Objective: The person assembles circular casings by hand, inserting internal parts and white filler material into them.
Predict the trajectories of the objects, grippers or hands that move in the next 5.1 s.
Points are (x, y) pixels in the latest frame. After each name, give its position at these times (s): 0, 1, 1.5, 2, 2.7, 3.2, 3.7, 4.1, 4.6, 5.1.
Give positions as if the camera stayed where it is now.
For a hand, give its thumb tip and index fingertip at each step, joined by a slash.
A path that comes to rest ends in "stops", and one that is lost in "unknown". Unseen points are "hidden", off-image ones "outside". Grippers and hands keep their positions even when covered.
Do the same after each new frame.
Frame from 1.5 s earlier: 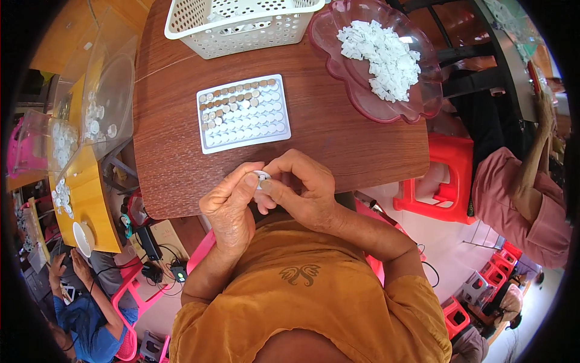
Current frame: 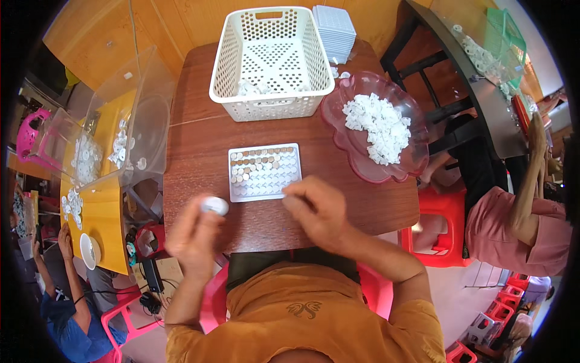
round white plastic casing: hidden hidden (257, 134) (271, 195) (276, 221) (272, 227) (263, 220) (264, 217) (270, 214) (273, 220)
left hand: (210, 211)/(204, 193) (126, 171)/(114, 150) (237, 162)/(242, 145) (265, 203)/(263, 183) (258, 210)/(275, 208) (255, 217)/(274, 215) (244, 212)/(264, 207) (248, 212)/(265, 205) (256, 213)/(269, 204) (264, 222)/(271, 210)
right hand: (290, 200)/(290, 193) (277, 88)/(273, 90) (275, 136)/(270, 132) (284, 197)/(280, 185) (280, 210)/(280, 204) (287, 178)/(288, 173) (286, 172)/(280, 168) (283, 171)/(283, 169) (284, 215)/(285, 213) (282, 219)/(287, 216)

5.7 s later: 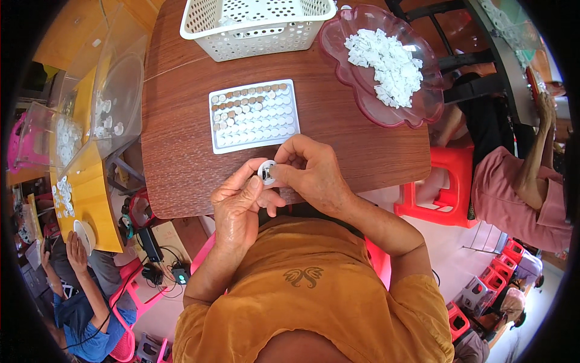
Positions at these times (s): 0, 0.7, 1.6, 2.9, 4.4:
round white plastic casing: (267, 172) (264, 175) (255, 167) (271, 177) (272, 178)
left hand: (256, 175)/(268, 161) (248, 169)/(263, 161) (238, 165)/(256, 153) (261, 180)/(268, 165) (265, 181)/(271, 163)
right hand: (273, 171)/(281, 166) (280, 147)/(286, 144) (267, 117)/(273, 118) (285, 187)/(281, 178) (277, 179)/(281, 170)

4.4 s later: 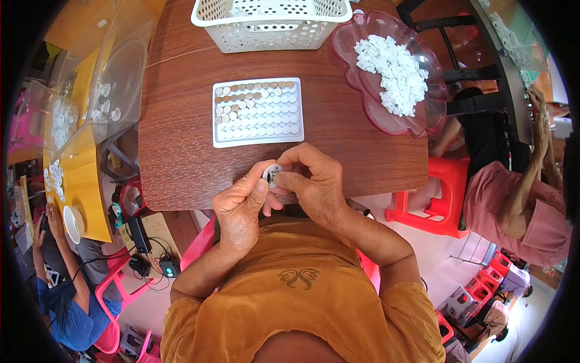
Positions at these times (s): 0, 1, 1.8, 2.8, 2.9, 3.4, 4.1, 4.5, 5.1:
right hand: (278, 177)/(282, 168) (273, 171)/(276, 166) (276, 177)/(277, 173) (275, 178)/(275, 173) (276, 178)/(276, 173) (288, 172)/(288, 169) (309, 175)/(305, 167) (374, 67)/(370, 61) (370, 72)/(369, 64)

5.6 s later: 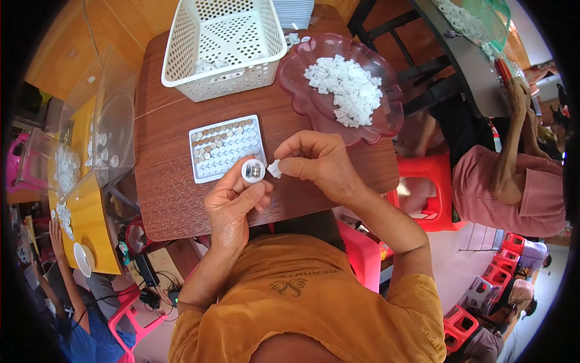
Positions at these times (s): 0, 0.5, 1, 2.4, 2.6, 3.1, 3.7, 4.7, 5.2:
round white plastic casing: (253, 171) (240, 166) (261, 182) (259, 198) (258, 203) (259, 214) (250, 226) (253, 217) (251, 214)
small white plastic cover piece: (275, 169) (263, 179) (266, 181) hidden hidden hidden hidden hidden hidden
left hand: (263, 183)/(253, 157) (256, 179)/(239, 152) (252, 187)/(260, 168) (254, 205)/(257, 184) (254, 209)/(257, 189) (254, 221)/(256, 200) (246, 233)/(247, 212) (248, 224)/(250, 202) (247, 218)/(250, 199)
right hand: (283, 166)/(279, 155) (269, 189)/(268, 179) (276, 178)/(273, 172) (271, 198)/(267, 195) (271, 201)/(267, 198) (271, 217)/(269, 213) (258, 223)/(260, 224) (265, 212)/(267, 212) (262, 213)/(261, 211)

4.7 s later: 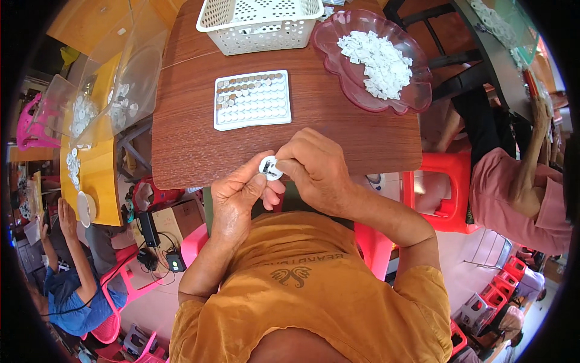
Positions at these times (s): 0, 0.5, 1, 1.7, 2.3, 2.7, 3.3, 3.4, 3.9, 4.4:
round white plastic casing: (270, 168) (269, 164) (270, 162) (269, 158) (268, 159) (268, 158) (263, 162) (263, 162) (263, 166) (107, 104)
left hand: (263, 175)/(269, 153) (263, 169)/(270, 150) (265, 168)/(272, 150) (265, 167)/(270, 144) (265, 166)/(270, 146) (266, 165)/(270, 144) (258, 160)/(264, 149) (258, 160)/(265, 151) (259, 165)/(259, 151) (98, 104)/(98, 94)
right hand: (283, 163)/(286, 161) (280, 163)/(280, 159) (277, 175)/(280, 160) (278, 153)/(279, 152) (274, 167)/(275, 157) (277, 164)/(271, 148) (272, 162)/(276, 155) (272, 163)/(277, 155) (269, 168)/(273, 163) (278, 157)/(279, 153)

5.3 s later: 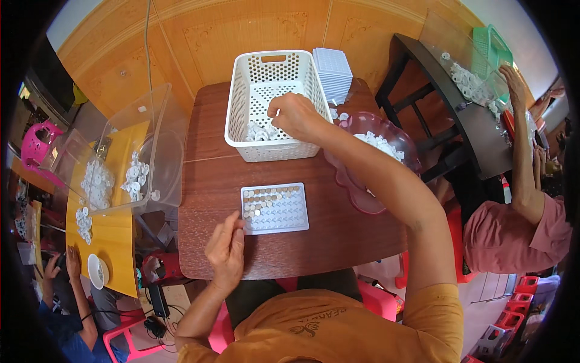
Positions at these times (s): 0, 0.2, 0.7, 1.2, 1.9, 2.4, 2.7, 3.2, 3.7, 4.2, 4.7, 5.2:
round white plastic casing: hidden hidden (277, 117) (275, 211) (270, 244) (276, 243) (276, 249) (274, 251) (267, 251) (251, 247) (254, 244) (258, 243)
left hand: (241, 231)/(238, 214) (232, 238)/(225, 219) (228, 233)/(220, 215) (257, 225)/(255, 210) (263, 243)/(262, 237) (271, 248)/(269, 235) (271, 249)/(270, 236) (264, 250)/(273, 240) (255, 251)/(266, 241) (239, 246)/(250, 238) (241, 243)/(253, 235) (246, 241)/(256, 233)
right hand: (277, 118)/(274, 116) (274, 119)/(268, 118) (282, 116)/(280, 112) (284, 211)/(273, 207) (282, 237)/(276, 236) (286, 242)/(287, 242) (285, 249)/(288, 251) (283, 255)/(284, 258) (277, 250)/(281, 254) (266, 214)/(259, 210) (263, 217)/(263, 215) (275, 228)/(278, 223)

